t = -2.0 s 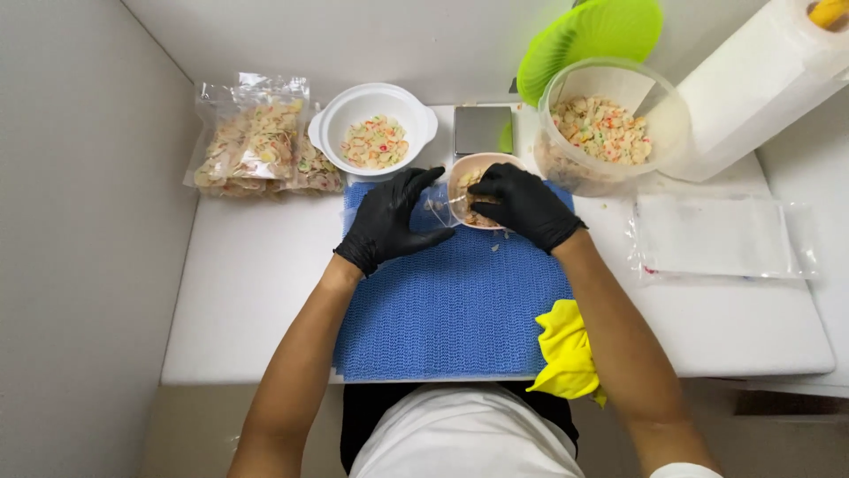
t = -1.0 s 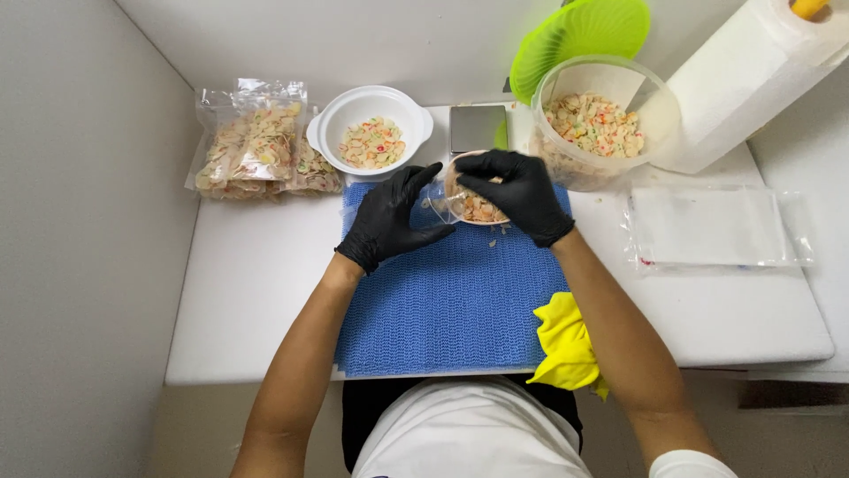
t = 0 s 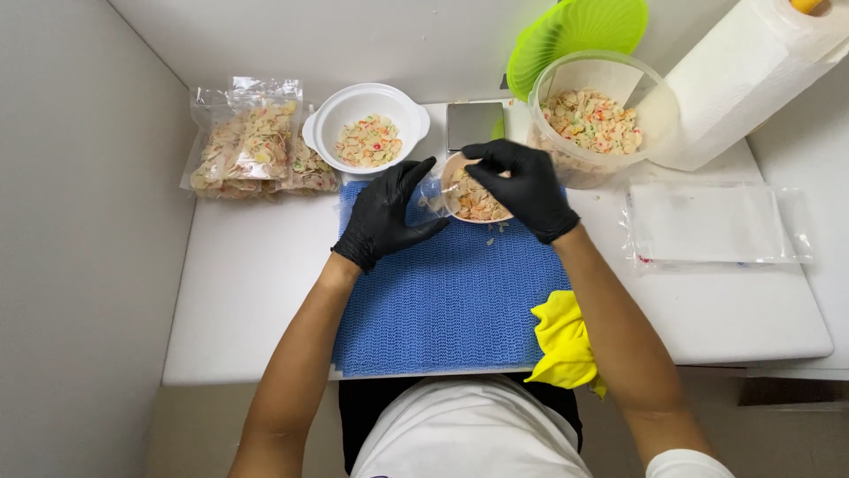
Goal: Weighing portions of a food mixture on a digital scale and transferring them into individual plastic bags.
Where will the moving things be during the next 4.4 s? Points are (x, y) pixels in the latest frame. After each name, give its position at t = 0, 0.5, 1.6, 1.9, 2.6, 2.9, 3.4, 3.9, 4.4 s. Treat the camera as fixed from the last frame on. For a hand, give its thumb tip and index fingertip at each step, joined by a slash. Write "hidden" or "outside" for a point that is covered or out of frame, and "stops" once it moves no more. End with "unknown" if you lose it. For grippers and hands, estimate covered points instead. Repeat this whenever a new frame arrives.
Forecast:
small clear plastic bag: (424, 198) (425, 198) (423, 198) (424, 198) (422, 197) (422, 199) (393, 197) (422, 195) (417, 193)
left hand: (445, 221)/(435, 157) (446, 222)/(436, 158) (444, 220)/(433, 156) (444, 222)/(434, 158) (443, 217)/(431, 155) (444, 220)/(433, 158) (416, 205)/(394, 136) (447, 218)/(432, 151) (446, 213)/(428, 148)
right hand: (466, 172)/(460, 152) (474, 184)/(470, 178) (470, 187)/(467, 179) (467, 174)/(468, 168) (469, 186)/(470, 184) (457, 175)/(458, 168) (465, 197)/(465, 189) (457, 169)/(460, 161) (473, 189)/(470, 182)

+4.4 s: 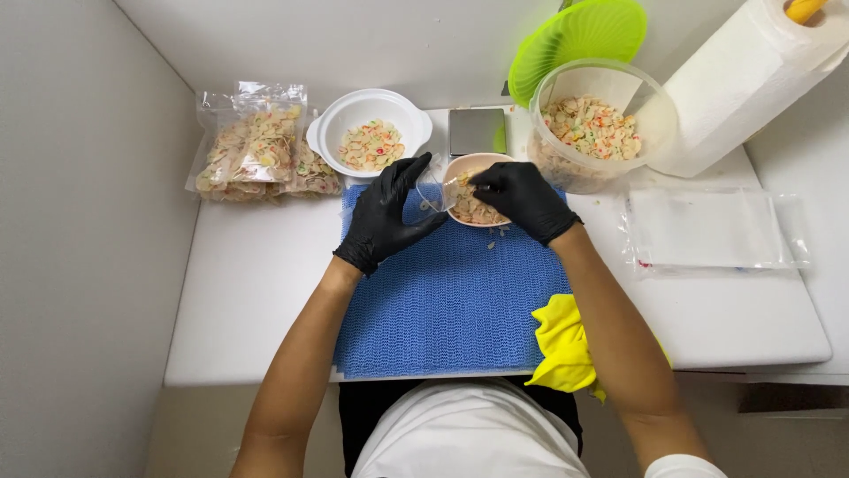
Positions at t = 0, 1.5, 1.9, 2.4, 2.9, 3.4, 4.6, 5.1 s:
left hand: (449, 216)/(432, 152) (457, 218)/(444, 154) (451, 208)/(436, 146) (457, 216)/(444, 155) (457, 217)/(446, 155) (432, 200)/(417, 142) (460, 210)/(441, 146) (459, 210)/(441, 146)
right hand: (476, 193)/(472, 187) (471, 189)/(470, 183) (473, 190)/(471, 177) (476, 168)/(478, 158) (462, 171)/(465, 160) (463, 206)/(461, 188) (462, 203)/(459, 188) (470, 157)/(473, 144)

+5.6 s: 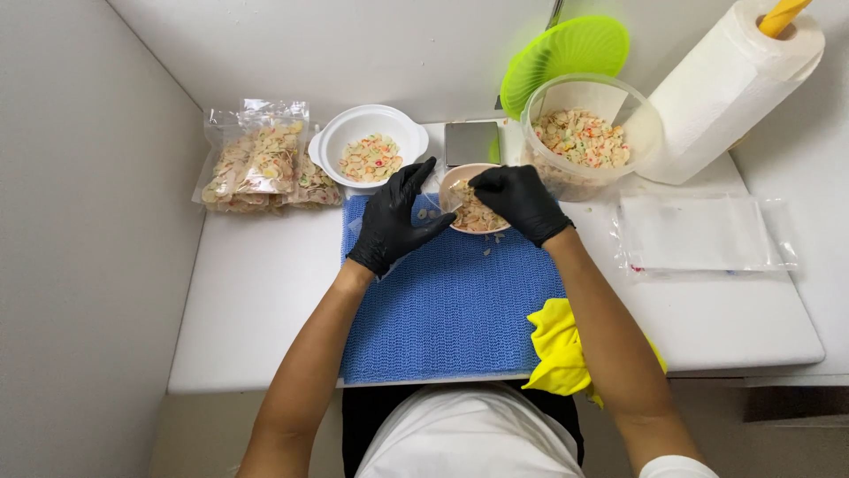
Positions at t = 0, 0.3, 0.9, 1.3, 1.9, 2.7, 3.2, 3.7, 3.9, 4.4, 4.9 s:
right hand: (475, 191)/(471, 183) (461, 173)/(461, 163) (476, 183)/(474, 173) (464, 171)/(465, 162) (475, 178)/(473, 171) (461, 205)/(462, 202) (468, 185)/(465, 172) (469, 187)/(470, 179) (473, 177)/(477, 167) (468, 174)/(468, 168) (470, 186)/(469, 180)

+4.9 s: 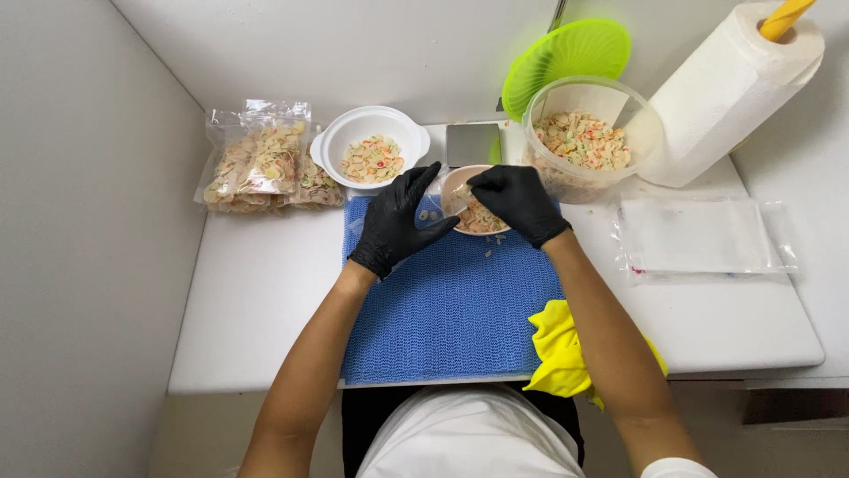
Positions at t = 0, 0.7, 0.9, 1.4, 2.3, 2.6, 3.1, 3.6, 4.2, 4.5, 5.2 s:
right hand: (471, 188)/(470, 181) (501, 183)/(496, 164) (504, 177)/(495, 160) (491, 184)/(485, 170) (471, 195)/(474, 193) (468, 181)/(472, 177) (463, 212)/(461, 207) (462, 186)/(458, 176) (465, 191)/(465, 174) (469, 203)/(465, 188) (459, 175)/(462, 164)

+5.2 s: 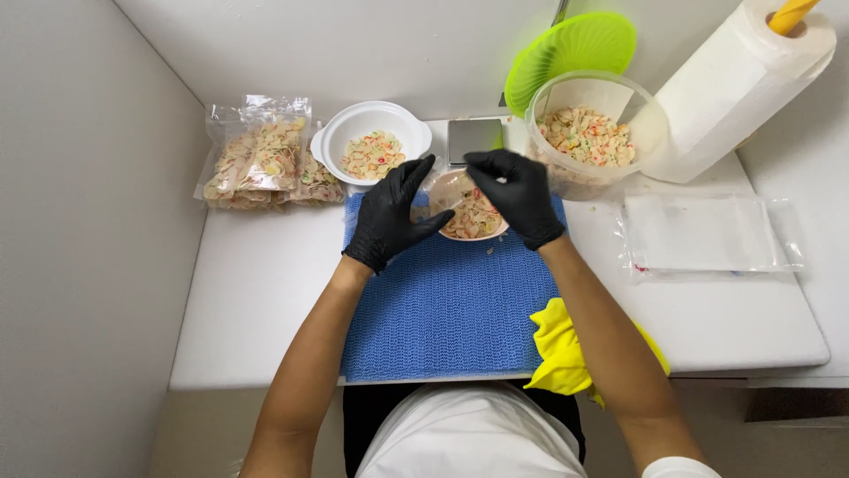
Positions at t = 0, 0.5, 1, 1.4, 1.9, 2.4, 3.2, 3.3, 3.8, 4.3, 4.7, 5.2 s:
right hand: (461, 171)/(463, 160) (468, 202)/(462, 195) (468, 174)/(467, 162) (463, 207)/(461, 204) (467, 187)/(466, 179) (469, 178)/(471, 167) (467, 194)/(464, 189) (470, 177)/(471, 171) (455, 216)/(461, 208) (470, 176)/(474, 164) (466, 192)/(462, 178) (465, 198)/(464, 191)

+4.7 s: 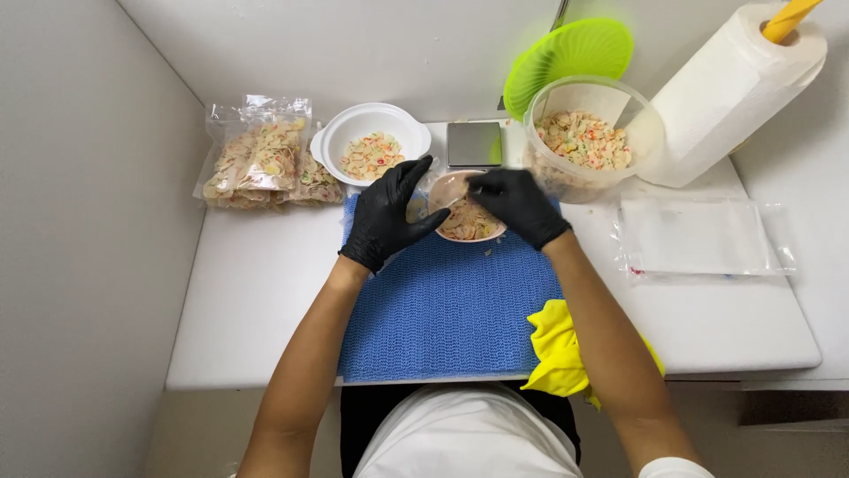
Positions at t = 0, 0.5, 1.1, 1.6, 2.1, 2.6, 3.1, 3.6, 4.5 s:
right hand: (466, 192)/(462, 179) (464, 199)/(463, 192) (463, 219)/(461, 209) (467, 180)/(467, 172) (473, 199)/(470, 191) (472, 202)/(468, 194) (463, 168)/(469, 157) (460, 201)/(454, 197) (465, 198)/(466, 194)

